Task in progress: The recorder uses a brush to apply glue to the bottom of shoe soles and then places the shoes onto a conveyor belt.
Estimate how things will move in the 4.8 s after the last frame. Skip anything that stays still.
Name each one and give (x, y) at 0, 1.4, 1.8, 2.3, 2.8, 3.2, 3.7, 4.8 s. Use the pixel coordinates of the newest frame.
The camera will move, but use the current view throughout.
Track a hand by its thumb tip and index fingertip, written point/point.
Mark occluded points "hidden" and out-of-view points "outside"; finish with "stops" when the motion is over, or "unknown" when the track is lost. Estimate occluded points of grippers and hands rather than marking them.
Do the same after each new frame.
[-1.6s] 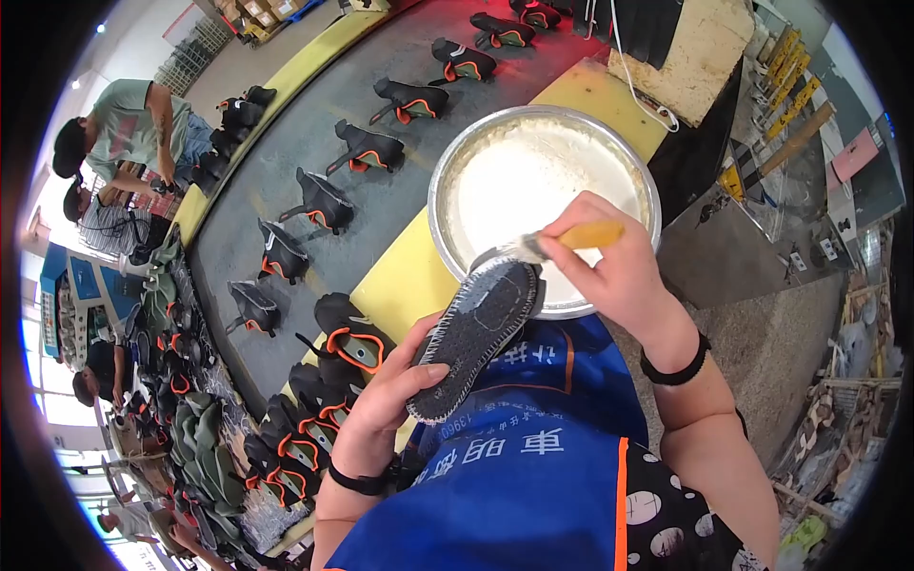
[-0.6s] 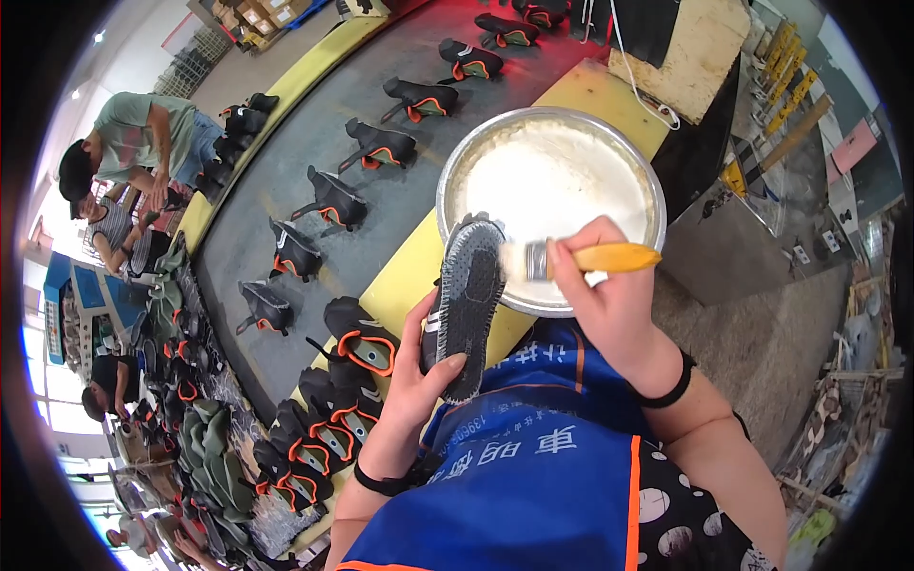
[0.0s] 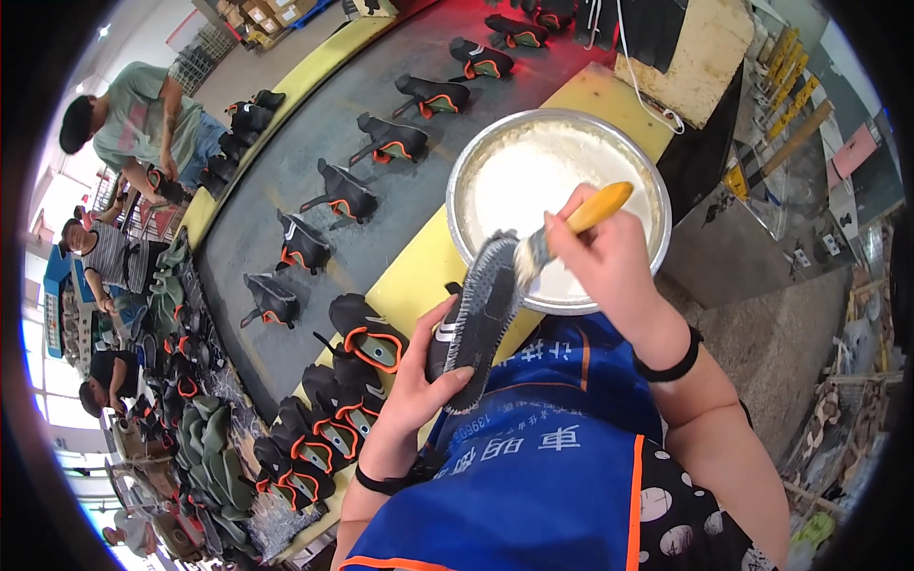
glue brush with yellow handle: (571, 226) (627, 237) (624, 240) (623, 241) (627, 239) (635, 227) (659, 212) (655, 214)
black shoe with orange trim: (477, 321) (243, 332) (243, 332) (244, 322) (248, 317) (257, 310) (268, 301) (268, 301)
black shoe with orange trim: (273, 300) (274, 283) (276, 280) (287, 281) (287, 281) (284, 279) (301, 256) (301, 256)
left hand: (470, 370)/(457, 299) (288, 280)/(272, 289) (300, 292)/(293, 275) (273, 327)/(262, 322) (268, 304)/(238, 301) (278, 266)/(263, 252) (383, 331)/(372, 300) (333, 326)/(305, 298)
right hand: (548, 227)/(564, 235) (626, 226)/(629, 236) (621, 231)/(625, 239) (621, 231)/(624, 239) (626, 231)/(626, 235) (638, 226)/(633, 205) (657, 205)/(654, 187) (642, 210)/(642, 194)

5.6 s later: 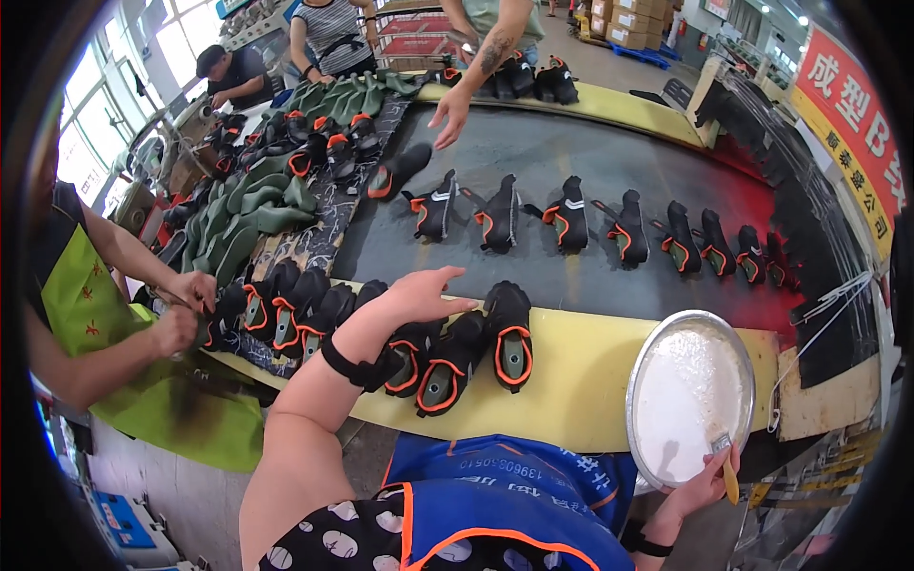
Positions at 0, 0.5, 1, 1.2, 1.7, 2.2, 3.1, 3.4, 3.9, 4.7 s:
glue brush with yellow handle: (725, 463) (724, 462) (723, 460) (722, 459) (722, 464) (723, 463) (694, 424) (729, 437) (723, 439) (686, 455)
black shoe with orange trim: (400, 170) (392, 207) (402, 206) (406, 212) (425, 213) stops
black shoe with orange trim: (508, 334) (508, 334) (508, 334) (508, 334) (508, 334) (525, 349) (500, 406) (507, 408) (584, 422) (584, 443)
left hand: (472, 308)/(460, 269) (374, 215)/(359, 198) (389, 224)/(374, 202) (403, 223)/(392, 207) (492, 288)/(474, 268) (521, 398)/(527, 371) (495, 416)/(502, 358) (487, 439)/(514, 379) (582, 431)/(600, 397) (593, 445)/(610, 417)
right hand: (727, 452)/(734, 445) (726, 452)/(733, 445) (723, 451)/(730, 443) (723, 449)/(730, 441) (724, 453)/(730, 445) (727, 454)/(731, 445) (685, 422)/(694, 422) (716, 424)/(723, 421) (714, 432)/(721, 429) (678, 446)/(691, 440)

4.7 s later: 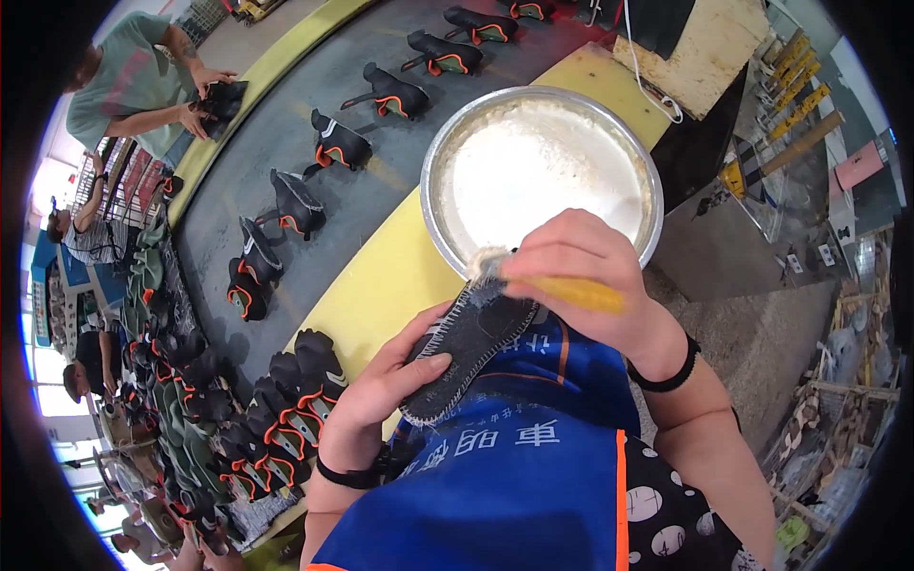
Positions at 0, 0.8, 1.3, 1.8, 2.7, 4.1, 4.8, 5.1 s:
glue brush with yellow handle: (543, 283) (551, 257) (551, 238) (519, 307) (617, 221) stops
black shoe with orange trim: (468, 343) (447, 309) (454, 315) (456, 346) (230, 295) (248, 279) stops
black shoe with orange trim: hidden hidden hidden hidden hidden (180, 384) (234, 361) (393, 347)
left hand: (444, 360)/(455, 305) (433, 346)/(420, 286) (442, 360)/(424, 294) (437, 370)/(442, 313) (240, 300)/(217, 304) (207, 407)/(193, 400) (199, 374)/(206, 390) (347, 352)/(351, 357)
right hand: (523, 282)/(527, 265) (521, 246)/(537, 256) (526, 230)/(543, 239) (500, 320)/(494, 301) (619, 218)/(619, 214) stops

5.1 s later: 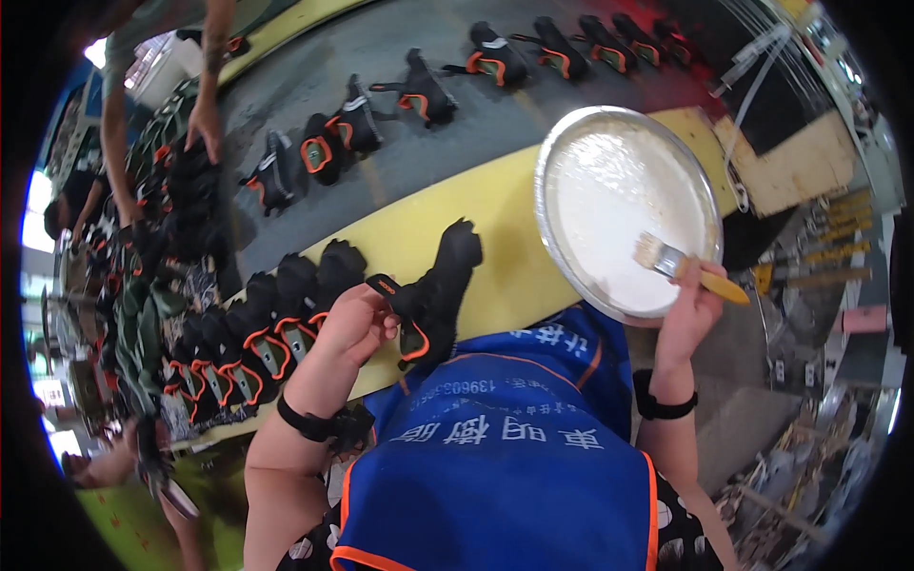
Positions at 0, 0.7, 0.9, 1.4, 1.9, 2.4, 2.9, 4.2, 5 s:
glue brush with yellow handle: (690, 270) (690, 246) (683, 244) (650, 281) (666, 268) (667, 263) (645, 297) (699, 260) (688, 269)
black shoe with orange trim: (436, 295) (447, 268) (507, 282) (531, 297) (530, 299) (519, 273) (529, 268) (492, 254) (261, 177)
left hand: (384, 281)/(386, 289) (420, 299)/(425, 266) (465, 302)/(474, 269) (506, 310)/(506, 278) (498, 320)/(504, 279) (501, 313)/(491, 255) (507, 307)/(501, 252) (440, 276)/(455, 252) (275, 219)/(266, 212)
right hand: (692, 262)/(689, 262) (672, 236)/(678, 234) (669, 241)/(678, 238) (635, 289)/(642, 278) (649, 260)/(657, 266) (657, 253)/(664, 268) (634, 279)/(642, 296) (691, 246)/(692, 254) (694, 257)/(688, 264)

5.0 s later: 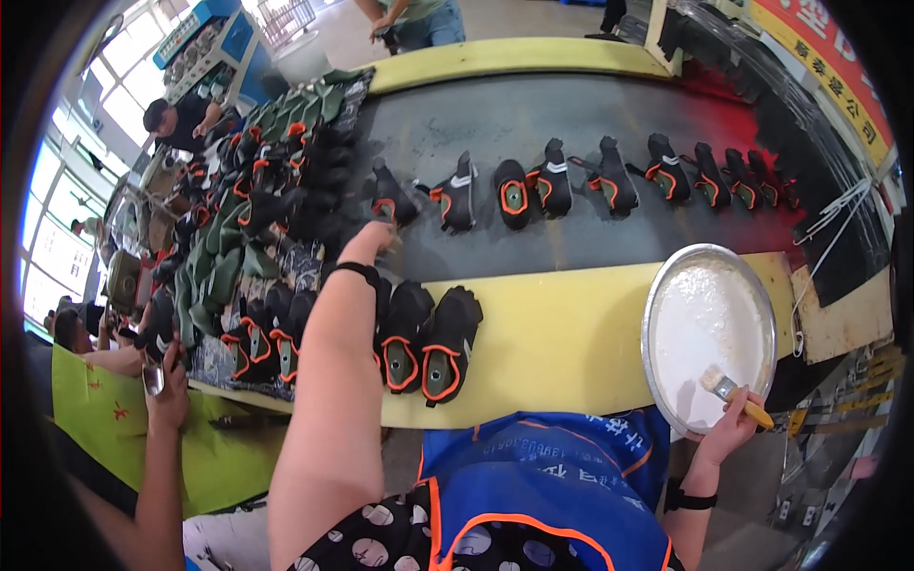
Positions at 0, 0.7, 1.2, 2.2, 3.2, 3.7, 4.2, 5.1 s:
glue brush with yellow handle: (737, 398) (737, 398) (733, 397) (733, 398) (741, 393) (748, 373) (741, 381) (724, 385)
black shoe with orange trim: (391, 197) (401, 197) (397, 196) (394, 191) (439, 200) stops
black shoe with orange trim: (450, 344) (450, 344) (450, 344) (450, 344) (551, 356) (562, 334) (650, 385) (648, 391)
left hand: (393, 240)/(385, 230) (415, 210)/(414, 182) (411, 210)/(400, 190) (416, 217)/(410, 202) (537, 364)/(510, 317) (529, 372)/(538, 327) (600, 408)/(617, 353) (593, 415)/(613, 360)
right hand: (744, 389)/(738, 394) (745, 390)/(737, 396) (741, 390)/(733, 398) (738, 391)/(731, 399) (745, 390)/(745, 390) (736, 366)/(742, 366) (731, 376)/(741, 370) (714, 379)/(721, 381)

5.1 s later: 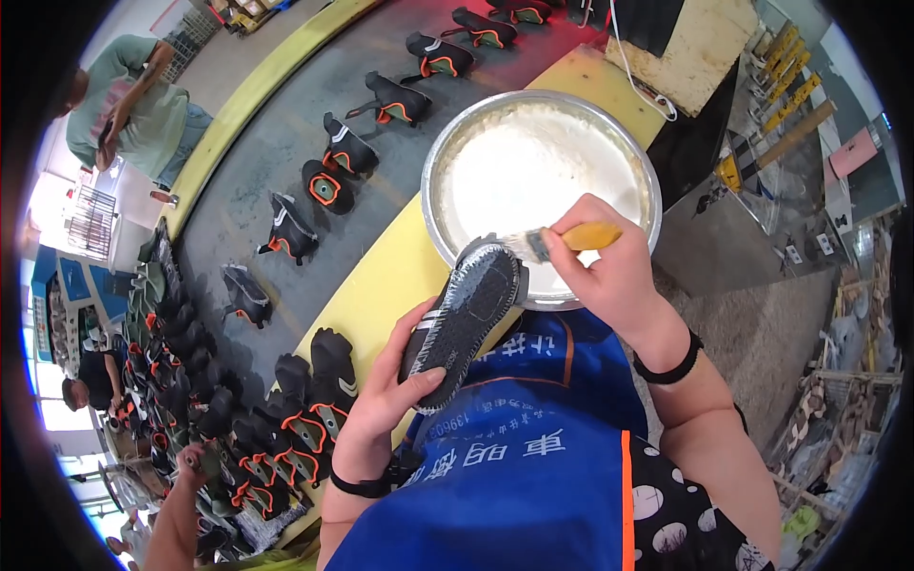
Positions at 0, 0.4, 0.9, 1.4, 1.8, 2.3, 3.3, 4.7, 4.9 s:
glue brush with yellow handle: (560, 241) (564, 236) (545, 267) (536, 284) (592, 234) (584, 243) (609, 195) (551, 309) (559, 237)
black shoe with orange trim: (464, 323) (454, 311) (442, 294) (403, 290) (252, 339) (238, 311) stops
black shoe with orange trim: (333, 377) (333, 377) (333, 377) (333, 377) (333, 377) (333, 377) (412, 355) (475, 322) (477, 326)
left hand: (445, 377)/(438, 305) (446, 369)/(424, 296) (444, 357)/(407, 287) (385, 349)/(376, 297) (231, 349)/(251, 334) (256, 333)/(230, 317) (422, 387)/(394, 358) (458, 348)/(462, 294) (453, 355)/(457, 298)
right hand: (542, 245)/(552, 240) (538, 229)/(556, 239) (521, 258)/(541, 270) (528, 277)/(543, 286) (593, 220)/(599, 234) (582, 235)/(592, 244) (626, 193)/(612, 172) (534, 311)/(531, 294) (544, 256)/(546, 245)

